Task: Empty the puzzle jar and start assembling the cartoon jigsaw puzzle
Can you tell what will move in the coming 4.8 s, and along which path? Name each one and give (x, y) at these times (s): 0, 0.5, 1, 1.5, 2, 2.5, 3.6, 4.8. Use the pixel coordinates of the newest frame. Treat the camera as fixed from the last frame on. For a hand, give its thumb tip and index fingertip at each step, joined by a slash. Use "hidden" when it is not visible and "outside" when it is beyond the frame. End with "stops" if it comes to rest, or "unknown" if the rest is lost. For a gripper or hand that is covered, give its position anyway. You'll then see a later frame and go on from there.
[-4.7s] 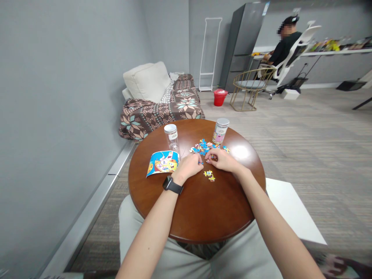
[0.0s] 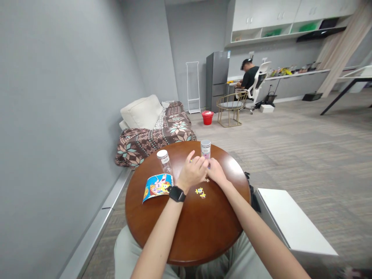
left hand: (205, 170)/(208, 164) (189, 174)/(189, 167) (188, 175)/(193, 168) (190, 175)/(190, 168) (192, 177)/(191, 169) (192, 178)/(192, 171) (192, 175)/(190, 169) (193, 173)/(190, 170)

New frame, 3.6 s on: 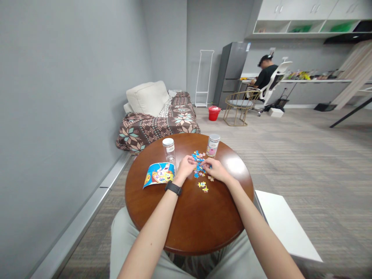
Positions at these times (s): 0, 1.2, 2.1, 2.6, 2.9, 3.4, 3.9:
left hand: (195, 167)/(194, 161) (196, 165)/(194, 162) (195, 168)/(194, 164) (195, 168)/(194, 165) (195, 167)/(194, 165) (211, 181)/(212, 181) (210, 180)/(210, 181)
right hand: (206, 167)/(201, 166) (207, 168)/(201, 167) (208, 166)/(202, 166) (209, 169)/(204, 166) (209, 165)/(205, 165) (213, 163)/(208, 163) (212, 163)/(208, 163)

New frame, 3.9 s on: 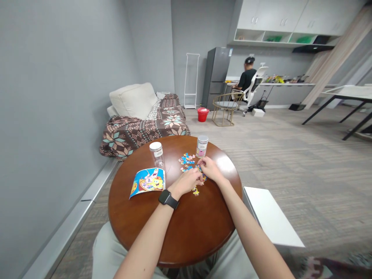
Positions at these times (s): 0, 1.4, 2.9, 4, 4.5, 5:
left hand: (200, 183)/(201, 183) (186, 169)/(186, 167) (187, 168)/(186, 167) (187, 168)/(185, 167) (184, 168)/(185, 167) (192, 177)/(189, 170)
right hand: (202, 165)/(198, 165) (204, 166)/(198, 165) (192, 165)/(190, 161) (199, 166)/(195, 162) stops

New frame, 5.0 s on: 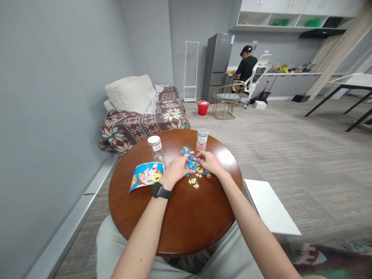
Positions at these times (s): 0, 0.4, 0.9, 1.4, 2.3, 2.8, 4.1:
left hand: (191, 171)/(189, 164) (188, 169)/(187, 164) (184, 166)/(187, 164) (197, 174)/(197, 173) (196, 167)/(198, 169) (196, 159)/(196, 160) (196, 184)/(191, 179)

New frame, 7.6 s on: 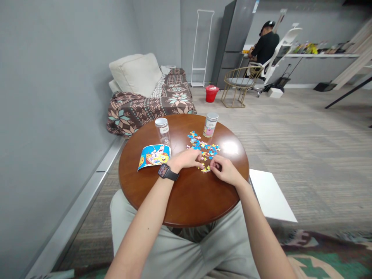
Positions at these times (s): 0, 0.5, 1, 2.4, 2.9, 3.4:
small yellow jigsaw piece: (209, 167) (206, 170) (206, 170) (208, 169) (205, 173) (205, 174)
left hand: (203, 168)/(199, 162) (203, 168)/(199, 163) (203, 168)/(199, 162) (203, 170)/(200, 164) (202, 171)/(199, 169) (195, 151)/(193, 149)
right hand: (213, 168)/(213, 170) (210, 170)/(207, 169) (210, 170)/(208, 170) (211, 170)/(207, 166) (215, 161)/(213, 161) (221, 157)/(219, 154)

